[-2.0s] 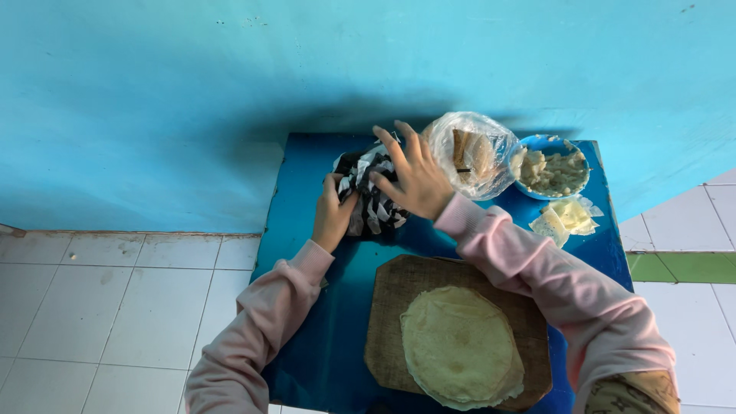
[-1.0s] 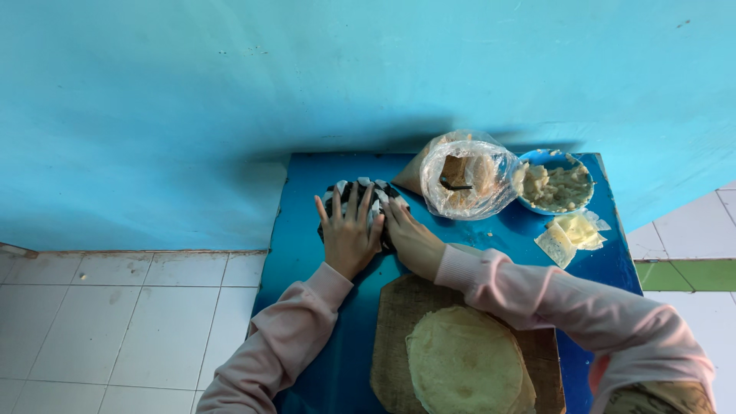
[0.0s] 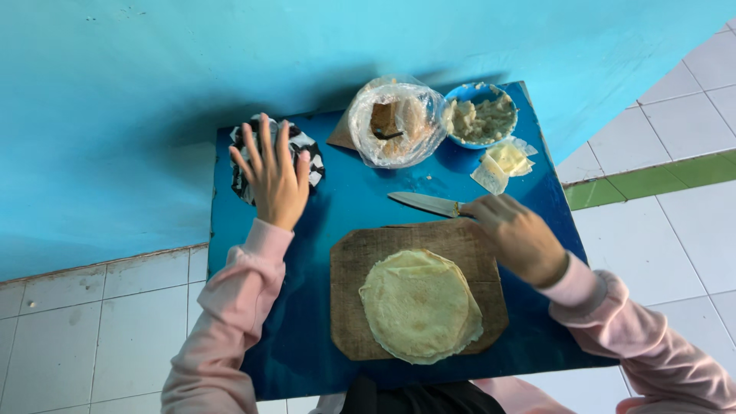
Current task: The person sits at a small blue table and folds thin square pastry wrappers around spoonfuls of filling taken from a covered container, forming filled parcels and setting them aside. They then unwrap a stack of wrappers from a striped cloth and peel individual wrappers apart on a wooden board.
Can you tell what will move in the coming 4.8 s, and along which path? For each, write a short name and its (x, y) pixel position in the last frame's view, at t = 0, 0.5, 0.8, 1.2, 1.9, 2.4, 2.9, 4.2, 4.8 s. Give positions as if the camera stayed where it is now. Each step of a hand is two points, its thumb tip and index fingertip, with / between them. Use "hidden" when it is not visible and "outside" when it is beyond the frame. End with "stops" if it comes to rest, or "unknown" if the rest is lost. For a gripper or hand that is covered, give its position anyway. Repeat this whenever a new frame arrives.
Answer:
stack of round pastry wrappers: (420, 306) (420, 306) (423, 309) (413, 286) (413, 293) (409, 283) (410, 286) (388, 262) (354, 239)
thin round pastry wrapper: hidden hidden hidden hidden hidden (393, 254) (388, 252) (436, 322) (477, 301)
left hand: (309, 151)/(288, 121) (403, 294)/(393, 255) (404, 293)/(397, 259) (363, 221)/(418, 241) (361, 245)/(398, 247) (361, 243)/(388, 242) (366, 248)/(397, 247) (342, 233)/(378, 226) (303, 220)/(338, 203)
right hand: (463, 229)/(465, 210) (430, 292)/(434, 255) (431, 286)/(433, 257) (441, 279)/(434, 237) (414, 278)/(404, 255) (411, 273)/(404, 258) (400, 272)/(390, 261) (494, 381)/(485, 368) (547, 289)/(540, 279)

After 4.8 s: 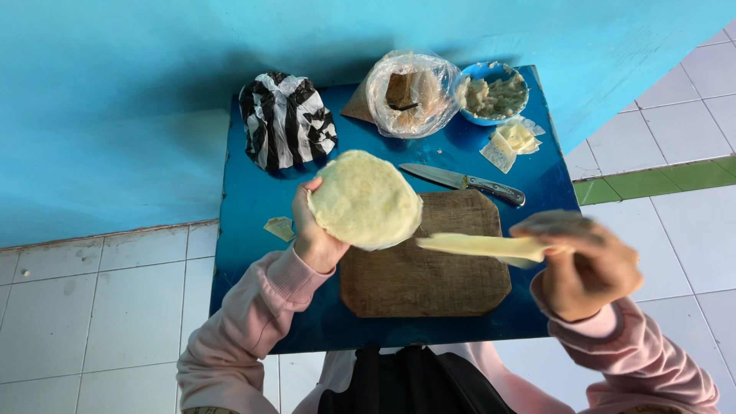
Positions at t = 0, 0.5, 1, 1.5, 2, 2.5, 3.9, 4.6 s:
stack of round pastry wrappers: (365, 200) (345, 183) (313, 164) (325, 168) (334, 178) (338, 182) (380, 220) (400, 227)
thin round pastry wrapper: (483, 246) (460, 192) (431, 231) (429, 237) (424, 243) (426, 241) hidden hidden
left hand: (316, 179)/(349, 166) (299, 164)/(330, 150) (262, 150)/(290, 129) (277, 152)/(306, 134) (283, 158)/(317, 142) (289, 162)/(322, 147) (340, 227)/(379, 205) (362, 235)/(398, 214)
right hand: (549, 233)/(543, 226) (440, 166)/(445, 156) (421, 258)/(395, 240) (393, 265)/(390, 243) (436, 276)/(430, 257) (424, 286)/(417, 270) (405, 278)/(403, 266) (425, 277)/(410, 262)

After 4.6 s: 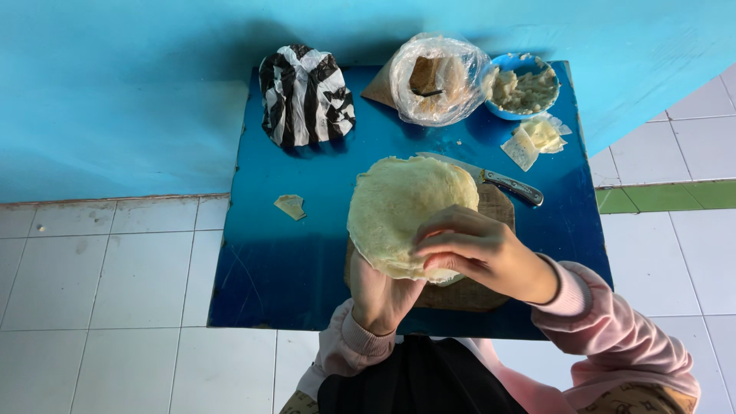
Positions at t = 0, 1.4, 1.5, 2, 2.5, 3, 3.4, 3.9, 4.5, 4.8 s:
left hand: (372, 222)/(411, 204) (372, 228)/(414, 208) (370, 229)/(411, 207) (371, 228)/(411, 206) (367, 231)/(406, 207) (366, 231)/(404, 206) (367, 231)/(406, 208) (371, 229)/(408, 206) (376, 229)/(414, 209) (424, 250)/(425, 222)
right hand: (434, 271)/(420, 254) (440, 276)/(423, 257) (438, 273)/(425, 255) (427, 271)/(423, 251) (429, 270)/(421, 253) (422, 269)/(419, 246) (420, 271)/(413, 250) (419, 261)/(412, 244) (426, 247)/(421, 234) (432, 237)/(429, 224)

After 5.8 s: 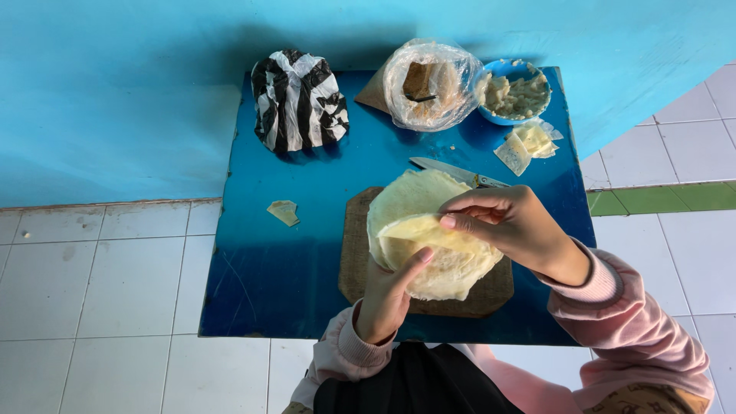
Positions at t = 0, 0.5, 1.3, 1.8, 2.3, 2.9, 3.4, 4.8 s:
left hand: (428, 253)/(419, 219) (434, 255)/(419, 223) (445, 254)/(433, 226) (448, 265)/(433, 228) (429, 254)/(431, 232) (424, 252)/(433, 236) (426, 256)/(436, 234) (426, 262)/(436, 249)
right hand: (452, 226)/(441, 214) (454, 234)/(431, 224) (427, 237)/(423, 234) (428, 247)/(430, 243) (429, 250)/(422, 237) (439, 247)/(431, 234) (439, 261)/(434, 249) (434, 265)/(440, 249)

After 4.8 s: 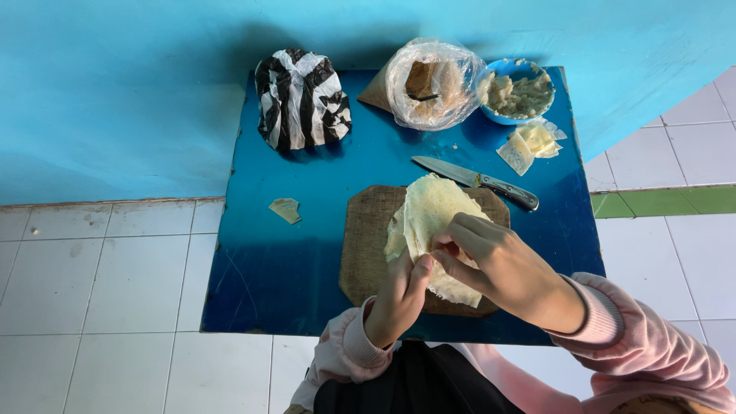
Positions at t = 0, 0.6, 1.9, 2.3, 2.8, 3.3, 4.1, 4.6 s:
stack of round pastry wrappers: (446, 239) (437, 238) (423, 230) (422, 224) (424, 230) (423, 235) (458, 264) (455, 276)
thin round pastry wrapper: hidden hidden hidden hidden (437, 220) (421, 216) (471, 223) (489, 208)
left hand: (428, 260)/(438, 248) (421, 257)/(432, 247) (437, 260)/(431, 241) (431, 253)/(428, 233) (429, 255)/(428, 236) (435, 257)/(430, 230) (439, 282)/(445, 255) (430, 297)/(436, 269)
right hand: (436, 263)/(442, 247) (434, 257)/(435, 242) (431, 235)/(426, 220) (424, 264)/(427, 219) (448, 211)/(448, 200) (424, 239)/(432, 216) (460, 196)/(465, 188) (489, 163)/(494, 156)

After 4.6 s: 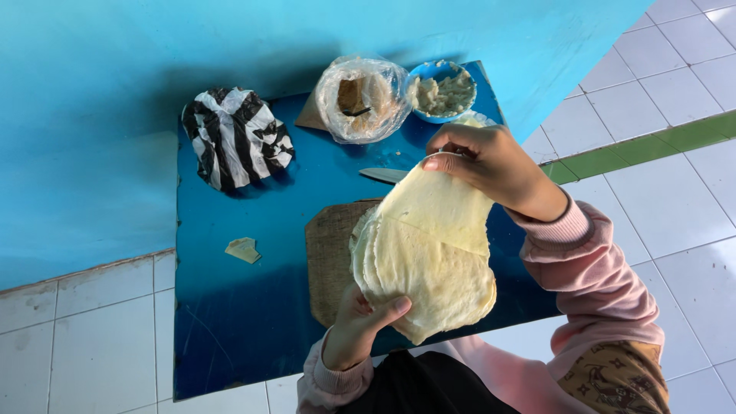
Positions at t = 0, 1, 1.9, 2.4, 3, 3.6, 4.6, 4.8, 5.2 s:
stack of round pastry wrappers: (423, 276) (376, 327) (300, 323) (347, 282) (390, 254) (386, 254) (378, 238) (382, 248) (388, 252)
thin round pastry wrapper: (437, 207) (466, 166) (392, 252) stops
thin round pastry wrapper: hidden hidden hidden hidden hidden (381, 222) (385, 214) (375, 213) (375, 187)
left hand: (403, 303)/(405, 274) (341, 359)/(351, 311) (276, 361)/(270, 311) (331, 316)/(334, 292) (367, 290)/(393, 272) (372, 283)/(391, 270) (385, 279)/(392, 261) (372, 283)/(389, 256) (376, 295)/(385, 264)
right hand: (427, 165)/(432, 157) (477, 114)/(486, 103) (387, 221)/(399, 213) (394, 215)/(400, 203) (417, 306)/(412, 279) (420, 198)/(396, 193) (402, 198)/(397, 201) (391, 189)/(394, 181) (372, 150)/(366, 138)

